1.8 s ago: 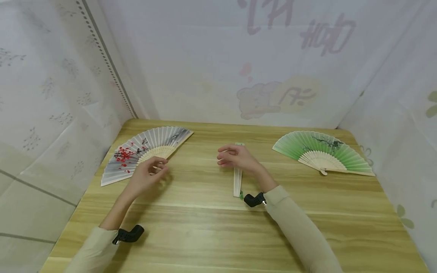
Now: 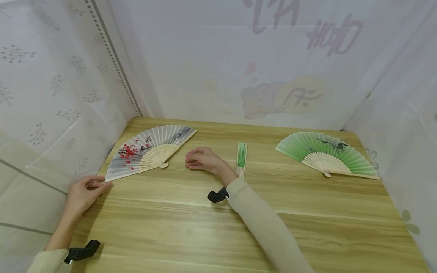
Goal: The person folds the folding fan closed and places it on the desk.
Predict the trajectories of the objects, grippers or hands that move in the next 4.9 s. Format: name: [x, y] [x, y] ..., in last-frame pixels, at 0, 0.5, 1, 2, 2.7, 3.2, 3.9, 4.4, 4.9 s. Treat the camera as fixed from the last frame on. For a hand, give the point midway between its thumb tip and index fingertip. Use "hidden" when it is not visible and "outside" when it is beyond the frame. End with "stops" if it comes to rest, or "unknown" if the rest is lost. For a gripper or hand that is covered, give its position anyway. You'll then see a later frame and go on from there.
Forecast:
white folding fan with red blossoms: [150, 151] [150, 151] [151, 151] [151, 150] [151, 150] [151, 151] [153, 146] [166, 133] [193, 122]
left hand: [99, 183] [100, 180] [99, 180] [100, 180] [100, 179] [99, 181] [101, 178] [113, 169] [137, 154]
right hand: [181, 156] [180, 157] [176, 157] [168, 153] [163, 153] [163, 155] [166, 152] [178, 144] [205, 138]

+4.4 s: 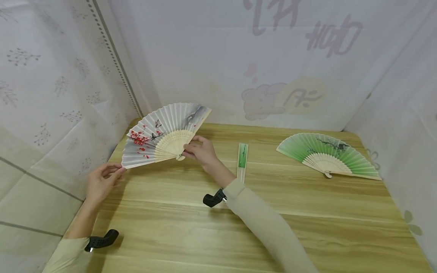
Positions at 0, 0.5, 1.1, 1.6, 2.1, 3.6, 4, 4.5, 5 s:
white folding fan with red blossoms: [167, 134] [194, 123] [238, 115] [254, 119] [255, 120] [250, 122] [250, 124] [249, 126] [249, 127]
left hand: [116, 169] [138, 154] [177, 133] [194, 126] [195, 124] [193, 122] [195, 121] [198, 121] [202, 117]
right hand: [179, 144] [206, 139] [251, 136] [273, 141] [278, 144] [270, 141] [268, 139] [266, 139] [263, 139]

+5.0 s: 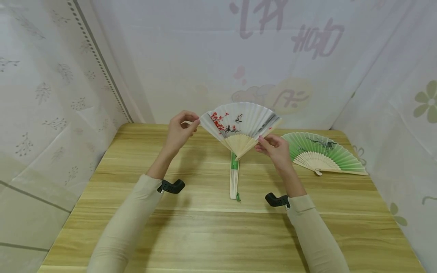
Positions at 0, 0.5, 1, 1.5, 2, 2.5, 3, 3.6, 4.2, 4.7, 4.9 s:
white folding fan with red blossoms: [240, 129] [239, 132] [237, 133] [236, 133] [236, 134] [235, 135] [234, 136] [232, 137] [231, 138] [230, 140] [230, 142]
left hand: [192, 120] [194, 121] [194, 120] [196, 119] [200, 119] [204, 116] [208, 114] [210, 113] [212, 112] stops
right hand: [254, 140] [251, 142] [248, 142] [246, 141] [244, 139] [241, 138] [237, 137] [233, 138] [233, 138] [230, 141] [229, 142]

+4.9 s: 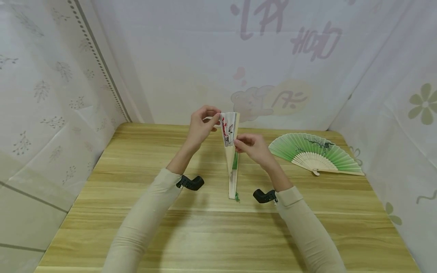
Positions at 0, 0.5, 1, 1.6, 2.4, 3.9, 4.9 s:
white folding fan with red blossoms: [229, 142] [230, 143] [231, 144] [231, 145] [230, 146] [226, 154] [213, 164]
left hand: [214, 113] [217, 116] [218, 118] [219, 119] [220, 118] [217, 154] [204, 165]
right hand: [228, 142] [229, 142] [228, 142] [228, 143] [226, 143] [223, 150] [209, 165]

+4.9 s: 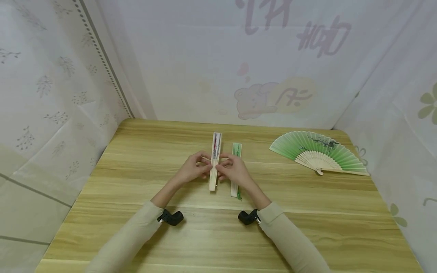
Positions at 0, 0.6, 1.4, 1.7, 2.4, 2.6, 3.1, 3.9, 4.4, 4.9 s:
white folding fan with red blossoms: [215, 162] [212, 165] [212, 167] [211, 167] [210, 168] [211, 168] stops
left hand: [206, 163] [202, 167] [202, 168] [202, 168] [201, 169] [201, 170] [201, 170] [206, 168] [213, 165] [222, 161]
right hand: [211, 163] [208, 167] [207, 168] [207, 168] [206, 169] [206, 169] [207, 170] [213, 167] [224, 166] [240, 161]

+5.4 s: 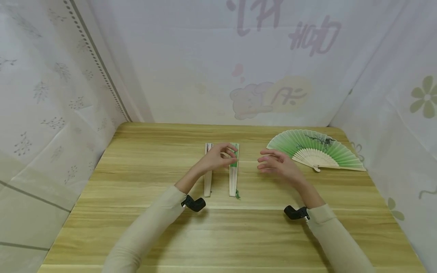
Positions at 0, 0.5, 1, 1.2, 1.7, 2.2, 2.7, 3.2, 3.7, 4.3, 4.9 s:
left hand: [231, 157] [237, 155] [251, 153] [255, 153] [261, 152] [264, 151] [266, 151] [265, 151] stops
right hand: [257, 156] [272, 157] [294, 163] [305, 165] [316, 169] [322, 171] [325, 175] [324, 175] [322, 174] [324, 171] [324, 167]

